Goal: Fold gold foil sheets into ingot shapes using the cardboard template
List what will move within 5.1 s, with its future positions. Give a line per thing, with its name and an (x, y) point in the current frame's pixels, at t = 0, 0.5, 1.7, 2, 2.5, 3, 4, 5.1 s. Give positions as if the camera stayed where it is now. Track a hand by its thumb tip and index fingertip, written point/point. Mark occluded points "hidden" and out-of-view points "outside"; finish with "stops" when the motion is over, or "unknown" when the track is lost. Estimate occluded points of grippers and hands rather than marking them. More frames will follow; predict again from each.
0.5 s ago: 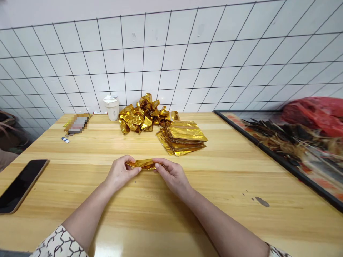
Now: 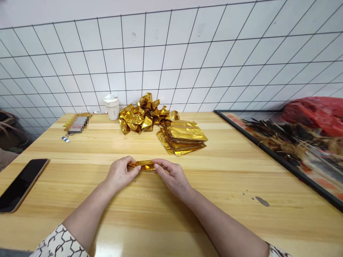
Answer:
left hand: (140, 166)/(136, 167) (137, 167)/(135, 167) (133, 162)/(132, 169) (133, 164)/(134, 168) (134, 164)/(134, 169) (135, 164)/(133, 170) (137, 160)/(133, 167) (141, 158)/(137, 166)
right hand: (154, 165)/(148, 162) (154, 163)/(148, 162) (157, 165)/(149, 165) (155, 166)/(149, 167) (153, 167)/(148, 168) (153, 165)/(151, 172) (154, 162)/(154, 168) (156, 161)/(156, 168)

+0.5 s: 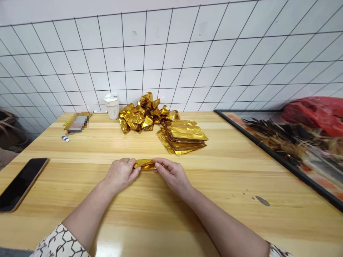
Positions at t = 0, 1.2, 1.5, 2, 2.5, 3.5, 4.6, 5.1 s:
left hand: (137, 167)/(135, 167) (133, 162)/(132, 168) (133, 163)/(134, 168) (134, 163)/(134, 168) (135, 164)/(133, 169) (137, 160)/(133, 166) (142, 158)/(137, 166) (140, 161)/(136, 167)
right hand: (154, 163)/(148, 162) (157, 165)/(149, 165) (155, 166)/(149, 166) (153, 166)/(148, 167) (153, 164)/(151, 171) (154, 161)/(154, 168) (156, 160)/(156, 167) (155, 163)/(153, 167)

